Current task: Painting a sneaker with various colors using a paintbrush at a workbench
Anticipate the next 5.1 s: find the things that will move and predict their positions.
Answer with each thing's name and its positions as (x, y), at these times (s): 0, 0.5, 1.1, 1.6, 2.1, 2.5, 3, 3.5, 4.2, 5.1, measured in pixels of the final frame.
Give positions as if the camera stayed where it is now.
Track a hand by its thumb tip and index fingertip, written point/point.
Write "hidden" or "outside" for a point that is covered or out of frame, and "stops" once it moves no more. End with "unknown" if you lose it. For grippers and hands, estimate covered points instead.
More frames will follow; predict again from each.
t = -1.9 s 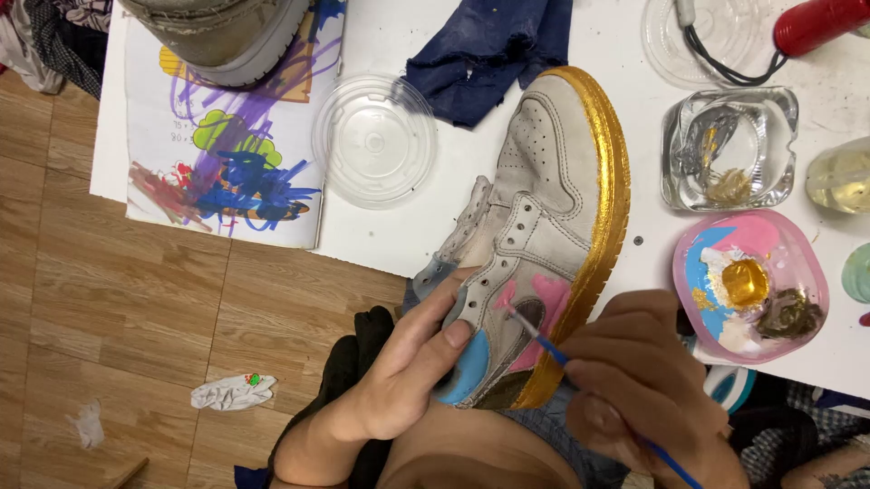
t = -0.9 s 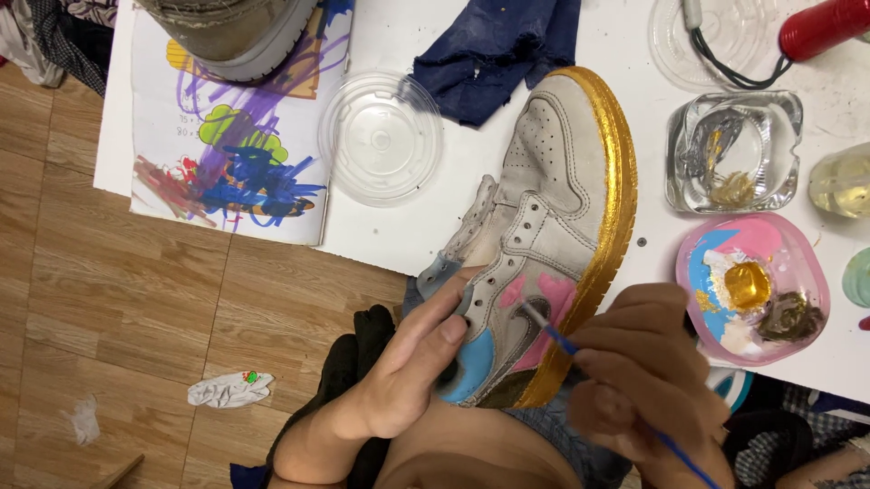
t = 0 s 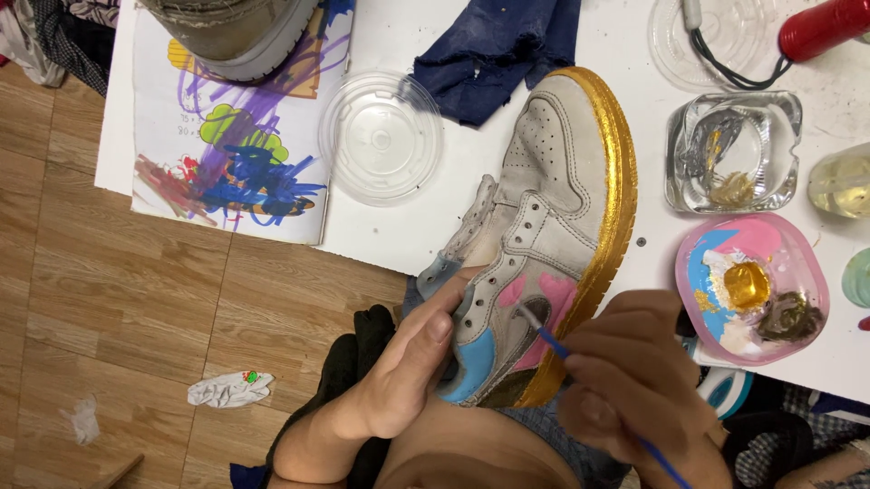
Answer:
grey sneaker with gold sole and pink and blue panels: (546, 243) (545, 242) (545, 242) (542, 243) (543, 243) (542, 240) (522, 244) (526, 246) (554, 241) (558, 243)
thin blue paintbrush: (609, 402) (639, 386) (655, 395) (611, 407) (605, 413) (708, 413) outside outside outside (728, 328)
left hand: (441, 316)/(511, 262) (438, 314)/(507, 264) (436, 315)/(510, 277) (435, 314)/(507, 267) (430, 318)/(513, 276) (419, 314)/(506, 268) (385, 324)/(439, 279) (388, 319)/(455, 279) (426, 318)/(504, 280) (431, 314)/(515, 271)
right hand: (581, 399)/(577, 362) (615, 359)/(595, 347) (617, 356)/(603, 369) (591, 380)/(574, 374) (589, 417)/(562, 379) (737, 430)/(639, 402) outside/(855, 277) outside outside (699, 313)/(676, 333)

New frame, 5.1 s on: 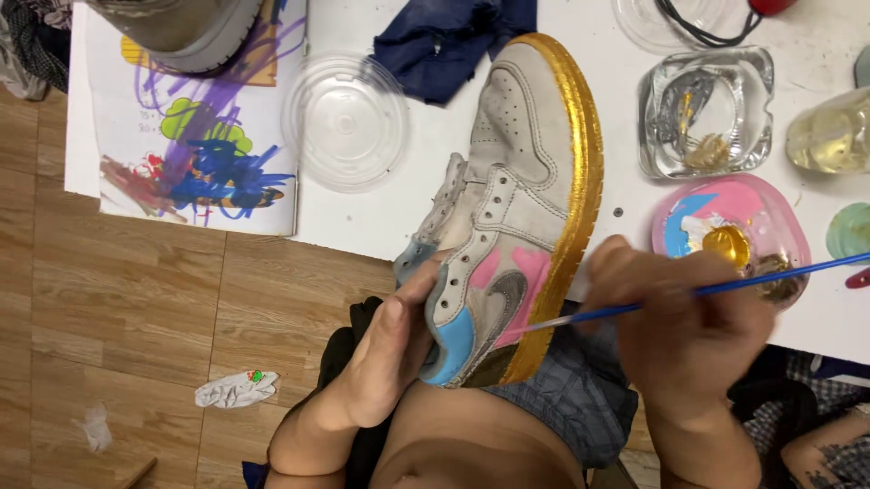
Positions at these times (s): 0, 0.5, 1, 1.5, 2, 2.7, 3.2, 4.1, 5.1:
grey sneaker with gold sole and pink and blue panels: (521, 217) (511, 210) (511, 210) (510, 210) (507, 210) (503, 210) (503, 209) (503, 209) (513, 213)
thin blue paintbrush: (693, 292) (656, 325) (654, 344) (658, 334) (602, 401) (644, 339) (651, 353) (639, 377) (657, 361)
left hand: (392, 295)/(485, 249) (381, 291)/(487, 255) (381, 294)/(486, 253) (381, 293)/(482, 250) (373, 294)/(483, 251) (373, 294)/(480, 246) (376, 296)/(479, 242) (375, 294)/(477, 240) (384, 296)/(465, 244)
right hand: (664, 278)/(645, 301) (579, 311)/(570, 311) (591, 325)/(577, 324) (588, 309)/(584, 311) (575, 413)/(561, 370) (607, 330)/(592, 319) (589, 340)/(573, 334) (593, 382)/(575, 346) (566, 349)/(558, 331)

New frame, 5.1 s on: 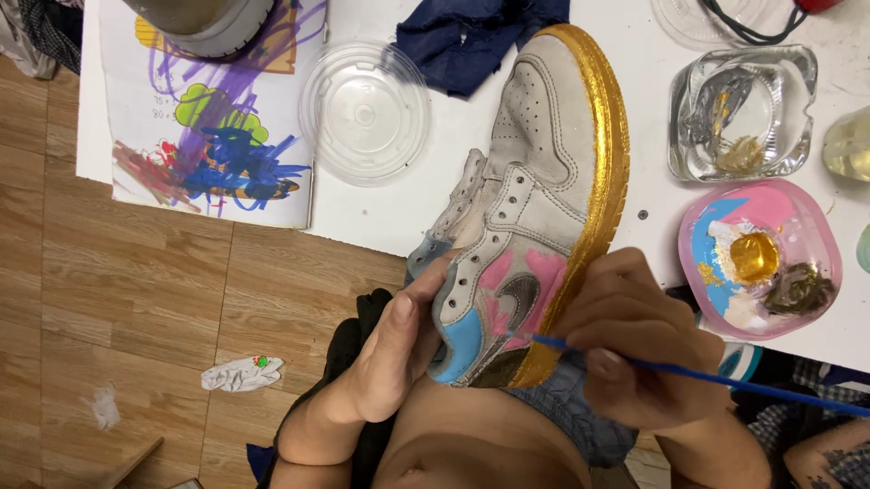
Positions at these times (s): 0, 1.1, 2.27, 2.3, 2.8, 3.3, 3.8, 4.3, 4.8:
thin blue paintbrush: (687, 374) (671, 388) outside outside outside outside (691, 388) (630, 405) (624, 413)
left hand: (402, 295)/(484, 243) (405, 296)/(485, 243) (414, 321)/(487, 262) (420, 322)/(492, 260) (425, 323)/(483, 271) (456, 315)/(505, 294) (443, 302)/(481, 320) (441, 304)/(463, 330) (442, 305)/(461, 332)
right hand: (589, 356)/(581, 337) (596, 366)/(576, 339) outside/(860, 248) (865, 232)/(847, 240) outside outside (670, 377)/(629, 355) (608, 390)/(602, 375) (610, 425)/(583, 378)

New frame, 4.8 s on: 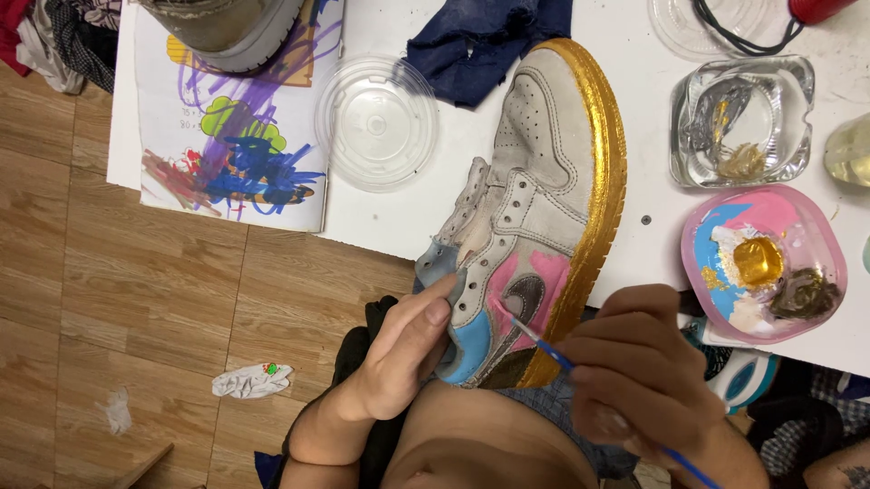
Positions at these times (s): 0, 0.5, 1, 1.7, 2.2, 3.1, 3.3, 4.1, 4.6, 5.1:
thin blue paintbrush: (618, 407) (610, 407) (605, 414) (617, 408) (622, 406) (646, 384) (649, 395) (644, 391) (641, 400) (636, 402)
left hand: (442, 302)/(462, 330) (442, 302)/(465, 330) (443, 304)/(480, 321) (445, 308)/(492, 301) (444, 308)/(487, 263) (443, 313)/(486, 267) (444, 316)/(490, 268) (443, 314)/(498, 277) (443, 313)/(498, 277) (440, 309)/(488, 264)
right hand: (604, 417)/(580, 374) (581, 405)/(575, 368) (568, 404)/(565, 370) (607, 416)/(590, 381) (617, 429)/(582, 378) (614, 372)/(599, 352) (627, 399)/(596, 361) (621, 397)/(597, 362) (615, 400)/(580, 361) (599, 399)/(575, 364)

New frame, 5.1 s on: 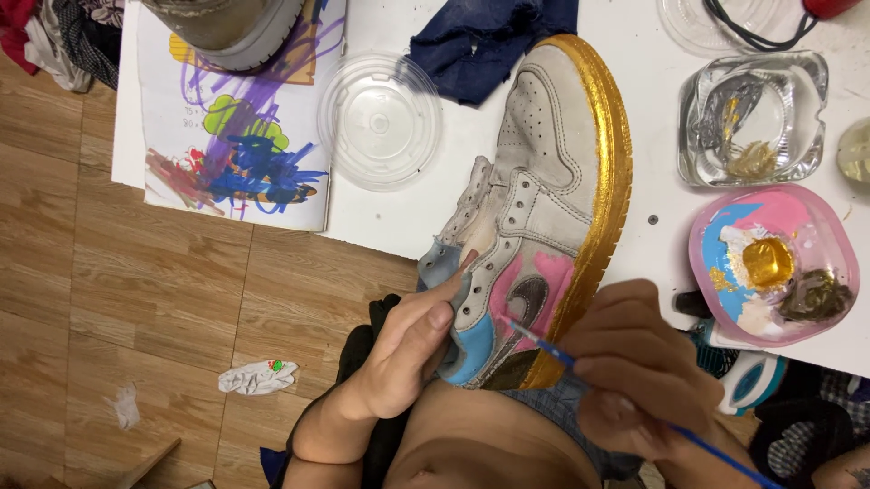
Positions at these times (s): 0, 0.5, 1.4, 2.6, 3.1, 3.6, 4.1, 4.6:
grey sneaker with gold sole and pink and blue panels: (545, 219) (544, 218) (528, 224) (543, 216) (554, 215) (562, 219) (551, 216) (551, 216)
thin blue paintbrush: (643, 405) (680, 380) outside hidden hidden hidden (694, 334) (689, 337)
left hand: (444, 308)/(493, 263) (444, 303)/(486, 316) (429, 315)/(463, 280) (446, 319)/(461, 278) (460, 320)/(480, 274) (467, 327)/(482, 278) (454, 321)/(472, 280) (457, 317)/(486, 281)
right hand: (605, 402)/(581, 365) (604, 349)/(583, 325) outside unknown

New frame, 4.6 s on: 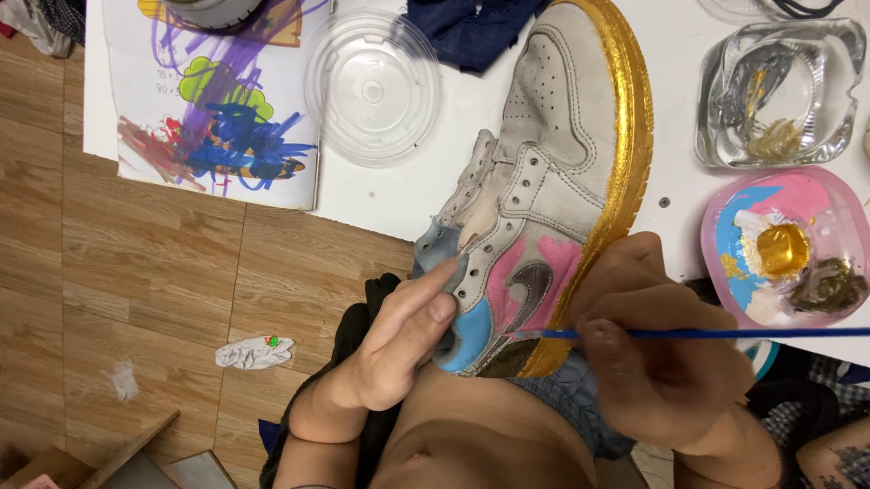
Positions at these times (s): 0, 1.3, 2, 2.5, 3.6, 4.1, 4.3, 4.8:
grey sneaker with gold sole and pink and blue panels: (552, 196) (551, 193) (550, 196) (550, 195) (548, 193) (549, 195) (550, 195) (523, 206)
thin blue paintbrush: (700, 333) (703, 351) (676, 388) (678, 399) (656, 404) (644, 413) (646, 415) outside
left hand: (448, 303)/(480, 264) (441, 303)/(474, 258) (440, 305)/(469, 262) (441, 302)/(474, 259) (439, 303)/(475, 261) (438, 301)/(473, 260) (442, 300)/(480, 260) (424, 315)/(451, 262)
right hand: (595, 326)/(592, 323) (604, 328)/(595, 329) (627, 365)/(600, 352) (624, 376)/(593, 367) (607, 391)/(584, 377) (625, 398)/(576, 376) (618, 380)/(586, 376) outside

